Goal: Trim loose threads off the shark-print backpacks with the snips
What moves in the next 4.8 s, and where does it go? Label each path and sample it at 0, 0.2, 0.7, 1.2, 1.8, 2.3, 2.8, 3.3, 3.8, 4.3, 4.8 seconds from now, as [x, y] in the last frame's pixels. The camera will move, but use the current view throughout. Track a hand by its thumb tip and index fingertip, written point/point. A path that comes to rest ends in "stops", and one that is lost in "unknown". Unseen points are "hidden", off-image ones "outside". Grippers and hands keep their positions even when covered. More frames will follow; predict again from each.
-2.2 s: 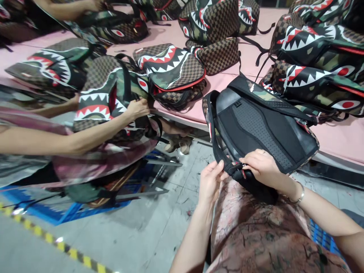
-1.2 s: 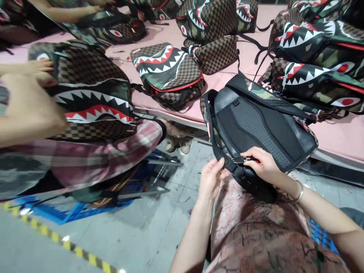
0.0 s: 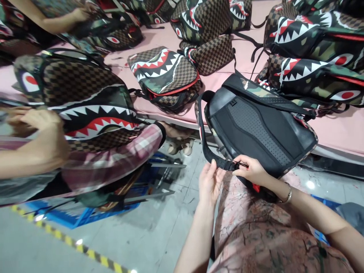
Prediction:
red-handled thread snips: [248, 174] [245, 172] [245, 177] [252, 175] [253, 168] [257, 164] [255, 162] [257, 161] [251, 169] [249, 167] [247, 175]
left hand: [217, 160]/[218, 160] [215, 168]/[207, 162] [225, 169]/[223, 170] [231, 168]/[229, 173] [236, 169]/[237, 169] [238, 168]/[238, 166] [236, 171]/[239, 167] [238, 168]/[239, 169] [234, 164]/[227, 171] [235, 164]/[229, 170] [233, 169]/[229, 172]
right hand: [233, 172]/[233, 167] [231, 169]/[233, 165] [229, 174]/[233, 169] [241, 170]/[241, 161] [249, 167]/[246, 168] [253, 165]/[251, 166] [253, 163]/[250, 163] [253, 160]/[250, 160] [254, 170]/[249, 165] [248, 168]/[244, 163] [232, 171]/[236, 167]

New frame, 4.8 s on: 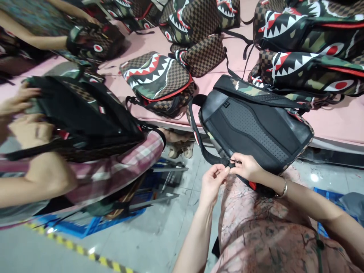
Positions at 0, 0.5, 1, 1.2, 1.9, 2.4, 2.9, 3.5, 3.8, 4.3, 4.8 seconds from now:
shark-print backpack with black padded back: [253, 130] [254, 132] [254, 132] [253, 130] [254, 133] [254, 133] [254, 132] [254, 133] [247, 135] [236, 132] [257, 141]
red-handled thread snips: [245, 174] [246, 176] [249, 175] [248, 175] [249, 176] [255, 178] [246, 164] [259, 172] [273, 154] [305, 126] [323, 163]
left hand: [229, 169]/[226, 172] [225, 171]/[221, 175] [225, 170]/[226, 166] [230, 170]/[228, 166] [228, 169]/[225, 171] [232, 161]/[230, 163] [234, 161]/[230, 164] [227, 174]/[221, 174] [202, 175]/[202, 175] unknown
right hand: [229, 171]/[233, 166] [229, 173]/[235, 168] [233, 169]/[235, 165] [234, 171]/[238, 167] [233, 168]/[236, 166] [250, 162]/[245, 159] [245, 165]/[244, 162] [251, 162]/[248, 163] [267, 149]/[265, 146] [293, 112]/[290, 109] [309, 151]/[298, 144]

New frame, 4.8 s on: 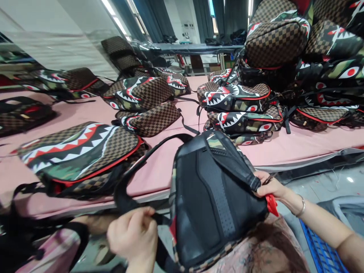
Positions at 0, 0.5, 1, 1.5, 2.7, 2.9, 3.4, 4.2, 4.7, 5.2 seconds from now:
shark-print backpack with black padded back: [216, 197] [215, 194] [213, 198] [214, 197] [216, 191] stops
red-handled thread snips: [270, 199] [258, 212] [254, 187] [243, 189] [257, 187] [250, 183] [248, 184] [244, 186] [259, 199] [258, 207]
left hand: [150, 212]/[158, 207] [230, 198]/[232, 188] [224, 203]/[226, 208] [227, 201]/[228, 206] [226, 185]/[228, 187] [227, 186]/[228, 188] [228, 185]/[228, 190] [230, 186]/[227, 192] [222, 181]/[224, 182] [230, 192]/[222, 188]
right hand: [256, 192]/[250, 186] [236, 213]/[235, 202] [249, 195]/[243, 186] [242, 189]/[241, 189] [254, 192]/[251, 184] [250, 186]/[246, 181] [248, 187]/[246, 184] [246, 187]/[247, 186] [241, 197]/[240, 189] [236, 196]/[243, 191]

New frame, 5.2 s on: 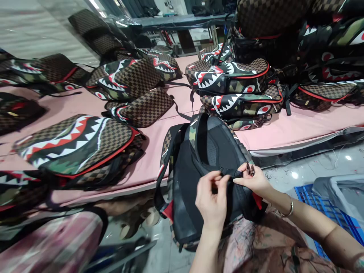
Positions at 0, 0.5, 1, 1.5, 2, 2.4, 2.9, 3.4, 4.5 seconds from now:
red-handled thread snips: [255, 190] [256, 193] [267, 185] [269, 172] [269, 170] [265, 171] [270, 165] [265, 170] [264, 172]
left hand: [226, 177]/[218, 173] [229, 174]/[228, 183] [237, 175]/[241, 179] [254, 180]/[253, 173] [255, 180]/[254, 173] [255, 180]/[255, 173] [242, 171]/[250, 173] [239, 170]/[250, 170] [250, 177]/[247, 178]
right hand: [233, 180]/[240, 175] [237, 184]/[243, 186] [246, 180]/[250, 173] [266, 173]/[265, 172] [264, 171]/[264, 171] [265, 169]/[265, 172] [268, 168]/[267, 164] [268, 172]/[267, 165] [251, 180]/[256, 173]

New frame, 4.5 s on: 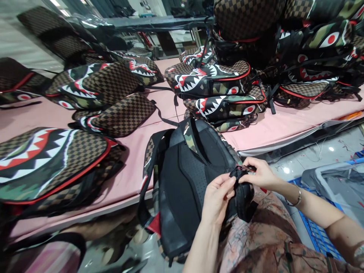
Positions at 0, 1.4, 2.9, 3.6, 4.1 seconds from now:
red-handled thread snips: [250, 171] [258, 191] [248, 198] [235, 183] [234, 186]
left hand: [235, 179]/[233, 180] [141, 265]/[148, 230] [216, 217]/[224, 227] [217, 204]/[216, 197] [221, 204]/[219, 198]
right hand: [237, 181]/[243, 174] [242, 187]/[245, 188] [233, 197]/[227, 182] [236, 185]/[231, 182] [233, 189]/[230, 185]

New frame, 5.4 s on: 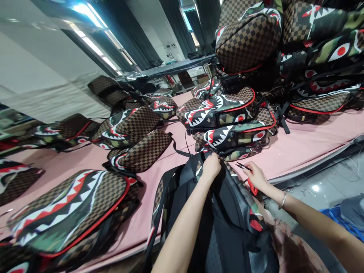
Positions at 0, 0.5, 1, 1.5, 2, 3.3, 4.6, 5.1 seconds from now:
shark-print backpack with black padded back: [219, 220] [213, 211] [212, 207] [212, 206] [212, 206] [212, 206] [213, 240] outside
red-handled thread snips: [249, 180] [239, 174] [234, 164] [229, 162] [227, 160] [225, 158] hidden [256, 264]
left hand: [219, 160]/[217, 159] [223, 166]/[221, 168] [219, 165]/[220, 167] [218, 161]/[219, 162] [219, 161]/[220, 162] [215, 154]/[216, 157] [125, 266]/[134, 255] outside/[181, 257]
right hand: [245, 169]/[244, 167] [236, 162]/[235, 161] [233, 164]/[233, 164] [231, 162]/[232, 162] [231, 161]/[231, 161] [227, 160]/[227, 160] unknown

